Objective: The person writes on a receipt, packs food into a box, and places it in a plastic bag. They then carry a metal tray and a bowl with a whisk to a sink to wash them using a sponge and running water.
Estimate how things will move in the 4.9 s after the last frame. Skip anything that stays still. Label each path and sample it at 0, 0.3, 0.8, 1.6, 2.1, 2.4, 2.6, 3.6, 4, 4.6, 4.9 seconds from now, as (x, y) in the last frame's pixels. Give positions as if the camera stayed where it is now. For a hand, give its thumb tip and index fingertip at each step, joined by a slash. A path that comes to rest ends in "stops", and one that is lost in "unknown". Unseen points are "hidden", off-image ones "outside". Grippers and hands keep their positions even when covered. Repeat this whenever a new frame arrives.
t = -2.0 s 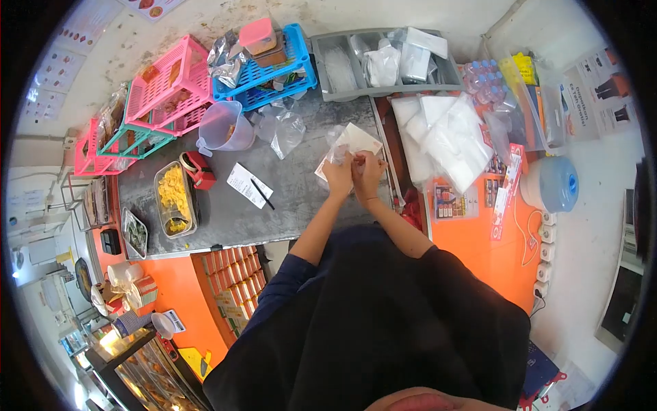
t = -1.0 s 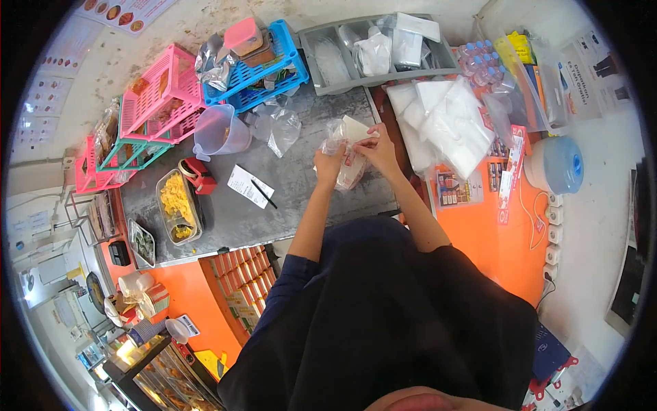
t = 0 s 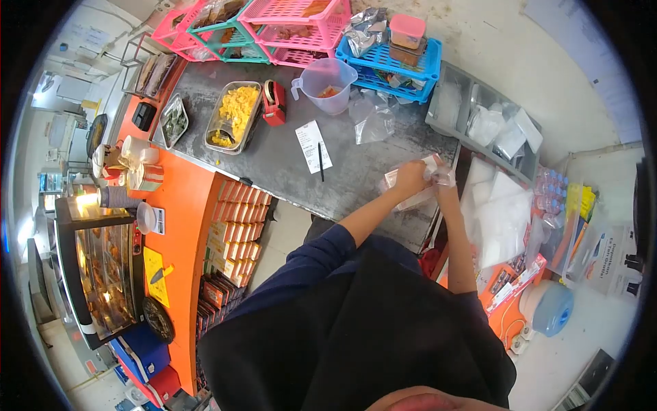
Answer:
food box in clear plastic bag: (416, 184) (415, 184) (413, 184) (413, 184) (413, 184) (413, 184) (413, 184) (413, 184) (415, 183) (435, 174) (421, 190)
white paper receipt: (313, 147) (313, 147) (305, 145) (226, 144) (238, 146) (219, 145) (217, 148) (429, 137) (432, 179) (445, 168) (430, 188)
left hand: (431, 182)/(423, 173) (424, 184)/(420, 169) (296, 130)/(295, 130) (216, 141)/(221, 132) (230, 141)/(237, 133) (209, 139)/(212, 125) (206, 146)/(213, 138) (408, 94)/(414, 92) (429, 154)/(430, 149) (374, 158)/(371, 160) (386, 199)/(395, 201)
right hand: (437, 178)/(436, 162) (437, 175)/(443, 160) (324, 134)/(320, 131) (268, 125)/(269, 128) (234, 121)/(240, 115) (264, 110)/(267, 112) (258, 115)/(256, 117) (440, 178)/(429, 182) (436, 208)/(431, 218) (455, 178)/(466, 162) (396, 199)/(404, 189)

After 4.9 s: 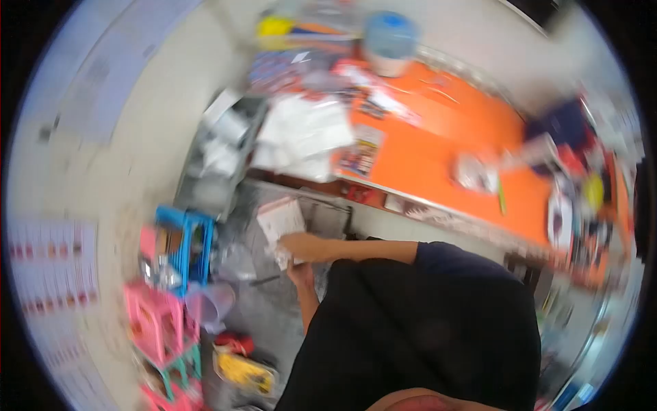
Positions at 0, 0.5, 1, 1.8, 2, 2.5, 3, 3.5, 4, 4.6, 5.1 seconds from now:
food box in clear plastic bag: (281, 226) (461, 229) (492, 189) (504, 188) (504, 188) (504, 188) (504, 188) (504, 188) hidden hidden hidden
white paper receipt: (280, 216) (480, 224) (498, 199) hidden hidden hidden hidden hidden hidden hidden hidden
left hand: (295, 257)/(298, 244) (439, 227)/(441, 220) (488, 211)/(486, 214) (572, 277)/(572, 276) (576, 296)/(576, 295) (580, 269)/(575, 270) (574, 274)/(571, 273) (572, 274)/(570, 274) (570, 271)/(568, 270) (582, 312)/(582, 309) (567, 362)/(567, 360)
right hand: (290, 253)/(281, 245) (465, 234)/(472, 218) (488, 344)/(486, 341) (478, 367)/(475, 366) (496, 355)/(495, 352) (571, 329)/(572, 327) (600, 246)/(604, 243) (603, 241)/(606, 241) (584, 313)/(585, 312) (539, 378)/(536, 380) (535, 396)/(533, 396)

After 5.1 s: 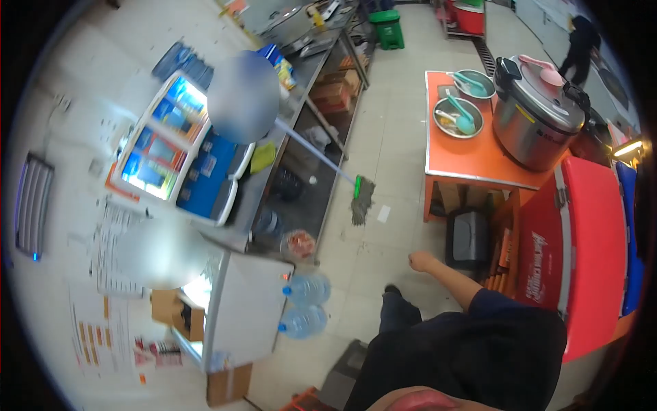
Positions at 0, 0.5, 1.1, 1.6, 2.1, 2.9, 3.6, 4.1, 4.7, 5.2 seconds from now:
rectangular steel tray: hidden (318, 47) (318, 47) (318, 47) (318, 47) hidden hidden outside outside outside
left hand: (314, 344)/(313, 343) (314, 155)/(316, 161) (341, 144)/(336, 147) (357, 51)/(359, 60) (355, 42)/(356, 43) (334, 30)/(332, 31) outside outside outside outside
right hand: (411, 262)/(414, 260) (418, 183)/(420, 186) (384, 68)/(382, 71) (415, 66)/(418, 69) (403, 28)/(404, 30) outside outside outside outside outside

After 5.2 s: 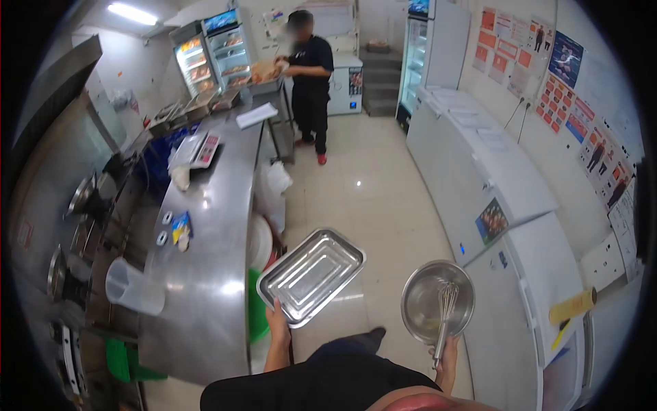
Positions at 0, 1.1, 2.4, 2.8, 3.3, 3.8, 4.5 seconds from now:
steel mixing bowl with whisk: (437, 302) (426, 107) (323, 58) (289, 62) (240, 71) (214, 82) (174, 97)
rectangular steel tray: (311, 277) (381, 105) (287, 59) (267, 65) (246, 74) (197, 96) (157, 112)
left hand: (274, 297)/(275, 290) (369, 112)/(367, 117) (290, 56)/(288, 59) (270, 63)/(269, 66) (250, 66)/(250, 71) (204, 77)/(203, 84) (163, 94)/(162, 100)
right hand: (446, 336)/(448, 328) (438, 112)/(437, 114) (333, 55)/(332, 57) (297, 55)/(296, 57) (248, 65)/(247, 66) (221, 74)/(220, 76) (180, 90)/(180, 92)

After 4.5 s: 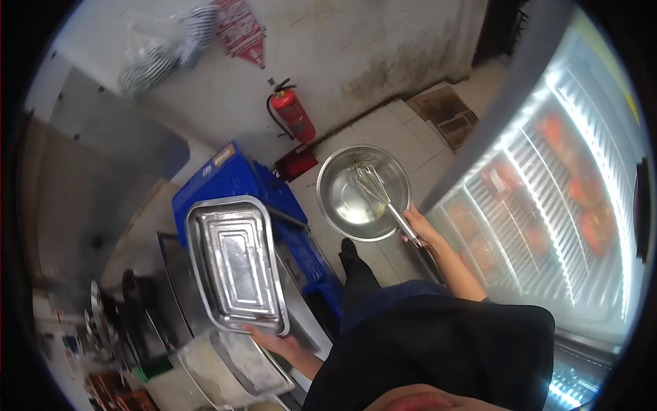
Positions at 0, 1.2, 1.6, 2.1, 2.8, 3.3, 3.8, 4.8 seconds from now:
steel mixing bowl with whisk: (363, 192) (476, 55) (493, 51) (524, 53) (559, 70) (590, 99) (603, 121) (590, 131)
rectangular steel tray: (237, 266) (398, 16) outside (485, 16) (557, 43) (571, 65) (590, 78) (598, 109)
left hand: (243, 325)/(245, 312) (373, 3)/(370, 11) outside (474, 6)/(471, 6) (548, 32)/(547, 34) (564, 54)/(562, 56) (586, 70)/(584, 72) (598, 101)/(594, 102)
right hand: (402, 213)/(402, 197) (478, 67)/(482, 73) (488, 59)/(495, 67) (522, 59)/(523, 63) (556, 72)/(559, 79) (587, 102)/(589, 107) (601, 125)/(602, 130) (613, 133)/(612, 133)

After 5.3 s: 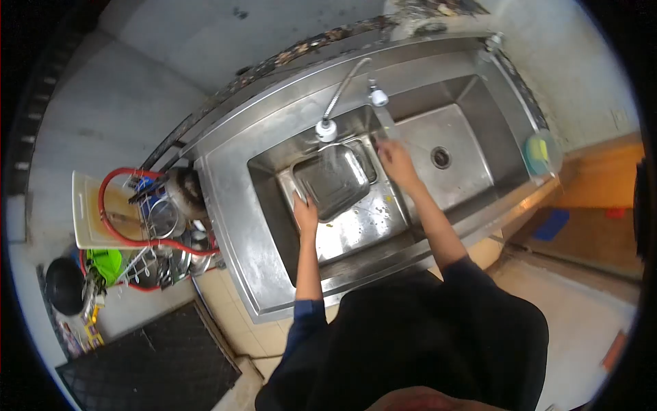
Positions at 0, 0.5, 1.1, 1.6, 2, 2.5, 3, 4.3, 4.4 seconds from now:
rectangular steel tray: (332, 181) (344, 158) (487, 156) (498, 147) (481, 180) (458, 166) (340, 170) (309, 217) (303, 219)
round plastic tub of blue soap: (541, 154) (541, 154) (541, 154) (543, 153) (539, 132) (291, 245) (238, 258) stops
yellow-green sponge: (540, 151) (540, 151) (540, 151) (538, 152) (533, 129) (292, 247) (247, 253) (252, 230) (298, 212)
left hand: (308, 196)/(293, 189) (320, 176)/(300, 154) (480, 178)/(459, 140) (528, 142)/(525, 127) (526, 141)/(516, 124) (292, 265)/(277, 259) (239, 263)/(220, 260) (263, 232)/(251, 229) (309, 216)/(295, 209)
right hand: (381, 152)/(381, 145) (483, 263)/(480, 255) (509, 162)/(491, 169) (509, 172)/(503, 172) (499, 185)/(492, 184) (506, 176)/(497, 179) (374, 164)/(377, 154) (349, 220)/(352, 203) (339, 222)/(341, 205)

